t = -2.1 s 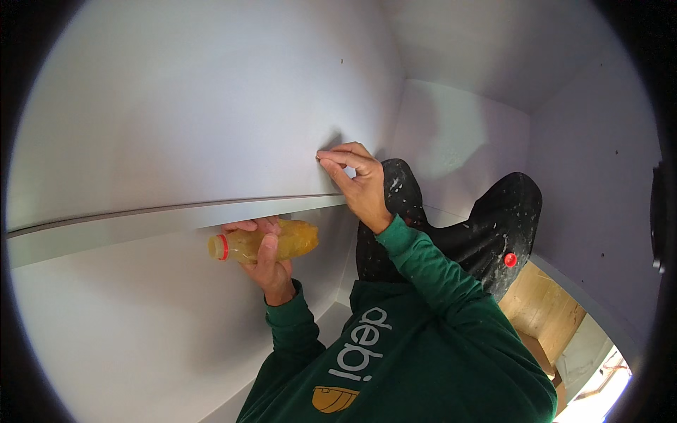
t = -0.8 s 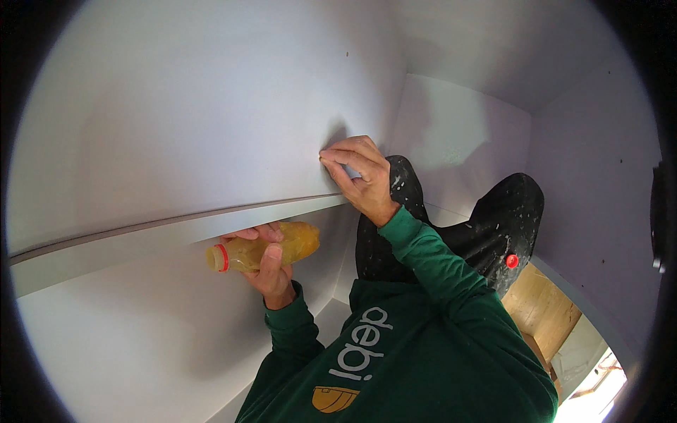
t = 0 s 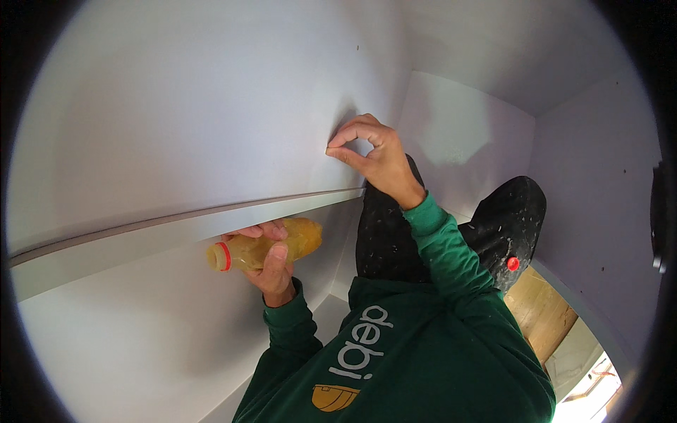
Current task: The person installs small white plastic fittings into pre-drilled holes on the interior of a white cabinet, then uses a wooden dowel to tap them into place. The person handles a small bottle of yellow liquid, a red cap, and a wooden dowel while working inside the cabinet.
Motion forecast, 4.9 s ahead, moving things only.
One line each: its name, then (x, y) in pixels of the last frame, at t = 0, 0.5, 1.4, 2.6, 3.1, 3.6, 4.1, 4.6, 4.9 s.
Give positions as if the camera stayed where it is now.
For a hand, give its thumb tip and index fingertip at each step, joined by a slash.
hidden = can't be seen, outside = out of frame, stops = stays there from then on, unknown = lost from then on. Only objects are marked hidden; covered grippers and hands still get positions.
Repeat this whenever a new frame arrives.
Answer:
left hand: (282, 246)/(248, 232) (282, 251)/(252, 238) (274, 239)/(245, 228) (272, 236)/(244, 226) (274, 239)/(243, 229) (264, 239)/(238, 228) (257, 238)/(234, 229) (261, 231)/(242, 224) (266, 241)/(242, 234)
right hand: (331, 154)/(333, 147) (330, 153)/(334, 150) (327, 150)/(328, 148) (330, 153)/(335, 151) (336, 164)/(333, 150) (352, 186)/(352, 168) (511, 247)/(510, 241) (437, 161)/(439, 162) (450, 159)/(456, 158)

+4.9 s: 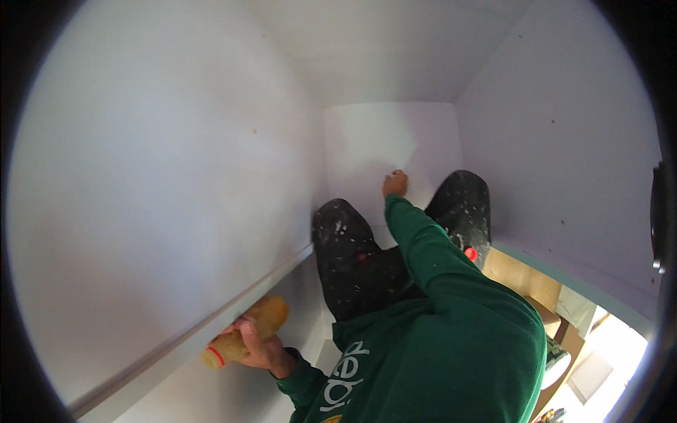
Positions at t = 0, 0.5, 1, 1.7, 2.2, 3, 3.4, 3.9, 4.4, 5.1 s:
small white plastic fitting: (390, 174) (399, 170) (368, 158) (258, 126) stops
right hand: (387, 177)/(393, 174) (393, 176)/(396, 175) (367, 142)/(368, 138) (262, 127)/(259, 123) (261, 130)/(261, 128) (267, 157)/(259, 128) (265, 155)/(259, 128) (262, 143)/(258, 129) (259, 130)/(259, 127) (254, 127)/(257, 125)

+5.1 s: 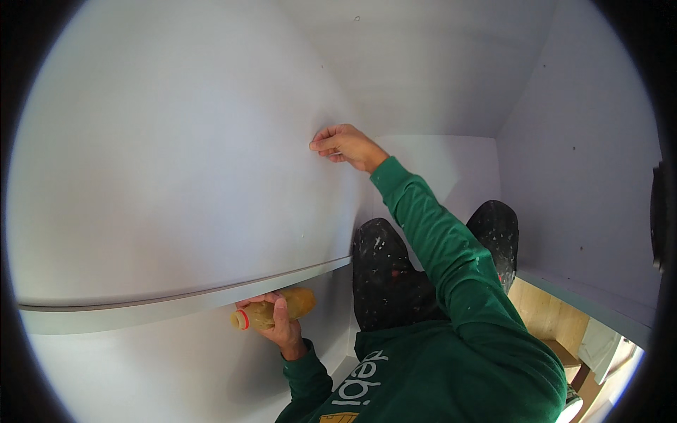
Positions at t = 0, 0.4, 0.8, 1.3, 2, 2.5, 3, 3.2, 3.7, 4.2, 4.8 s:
right hand: (310, 145)/(313, 143) (314, 148)/(313, 146) (314, 144)/(314, 144) (311, 145)/(314, 146) (312, 147)/(316, 147) (314, 149)/(318, 149) (317, 154)/(316, 150) (317, 153)/(315, 148) (318, 156)/(315, 151) (317, 145)/(318, 147) (314, 148)/(319, 148)

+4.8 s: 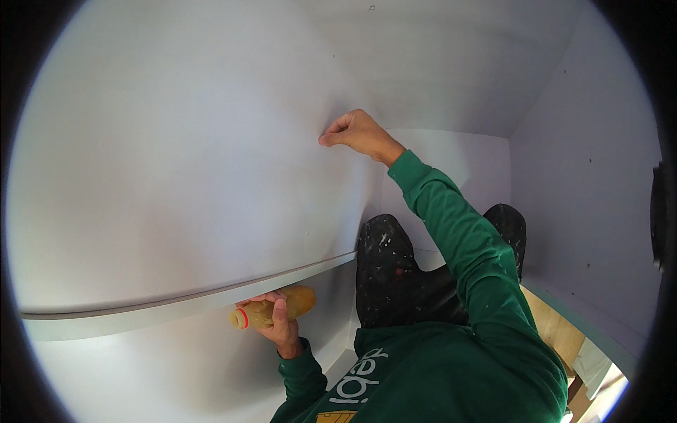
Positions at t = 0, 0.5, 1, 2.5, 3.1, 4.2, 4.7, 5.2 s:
plastic bottle of yellow liquid: (273, 309) (275, 313) (278, 316) (274, 307) (273, 318) (279, 302) (325, 323) (431, 292)
small white plastic fitting: (319, 142) (320, 143) (322, 146) hidden hidden hidden hidden (500, 300)
left hand: (279, 301)/(256, 295) (281, 307)/(254, 299) (284, 310)/(260, 302) (277, 293)/(254, 289) (272, 309)/(248, 301) (281, 292)/(259, 286) (352, 312)/(336, 307) (447, 299)/(443, 290)
right hand: (321, 141)/(326, 141) (323, 143)/(329, 141) (324, 144)/(332, 143) (381, 168)/(378, 170) (443, 211)/(448, 207) (422, 163)/(427, 163) (467, 238)/(465, 232) (503, 303)/(506, 303)

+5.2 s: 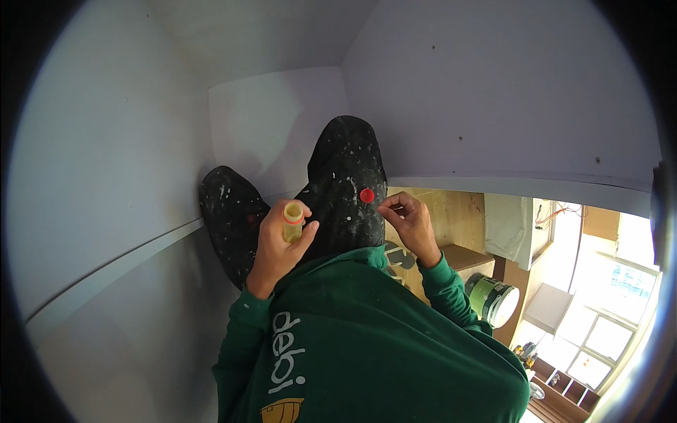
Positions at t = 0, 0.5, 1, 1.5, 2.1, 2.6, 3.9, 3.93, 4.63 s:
plastic bottle of yellow liquid: (293, 223) (293, 224) (308, 222) (320, 225) (315, 244) (308, 241) (296, 245) stops
small white plastic fitting: (377, 208) hidden hidden hidden (350, 208) (344, 207) (334, 206) stops
left hand: (314, 224)/(305, 216) (315, 224)/(305, 214) (328, 224)/(318, 214) (336, 229)/(331, 216) (334, 235)/(340, 202) (319, 229)/(333, 198) (301, 235)/(319, 198) (301, 235)/(319, 198) (302, 229)/(318, 194)
right hand: (381, 210)/(384, 209) (353, 223)/(355, 218) (375, 206)/(379, 204) (377, 196)/(379, 196) (357, 210)/(356, 206) (373, 204)/(370, 195) (378, 212)/(376, 198) (378, 212)/(376, 199) (387, 208)/(386, 190)

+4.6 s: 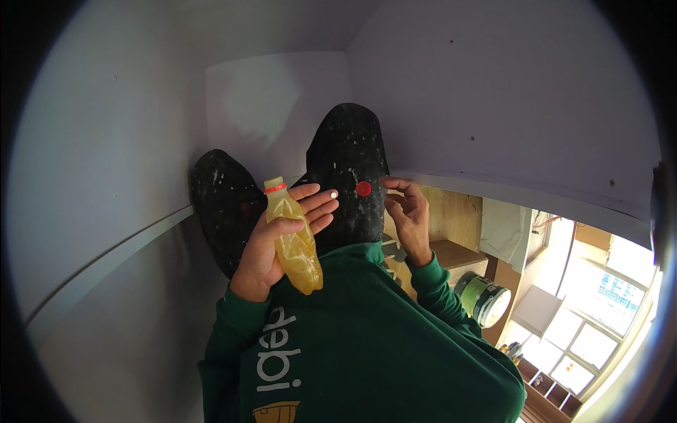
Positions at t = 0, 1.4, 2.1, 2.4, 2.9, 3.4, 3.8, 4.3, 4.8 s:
plastic bottle of yellow liquid: (293, 236) (296, 252) (298, 249) (302, 249) (301, 242) (297, 240) (293, 238) (277, 237) (270, 243)
small white plastic fitting: (333, 195) (349, 209) (351, 217) (351, 219) (337, 228) (331, 230) (326, 226) (303, 223) (300, 226)
left hand: (300, 224)/(318, 185) (301, 245)/(329, 194) (319, 237)/(328, 190) (325, 242)/(333, 195) (331, 231)/(326, 192) (325, 232)/(318, 186) (319, 233)/(311, 181) (290, 230)/(289, 175) (289, 235)/(282, 178)
right hand: (388, 203)/(387, 184) (378, 234)/(357, 208) (356, 226)/(358, 215) (353, 228)/(357, 218) (340, 236)/(343, 226) (331, 238)/(343, 224) (324, 233)/(343, 215) (319, 240)/(360, 250) (306, 230)/(316, 235)

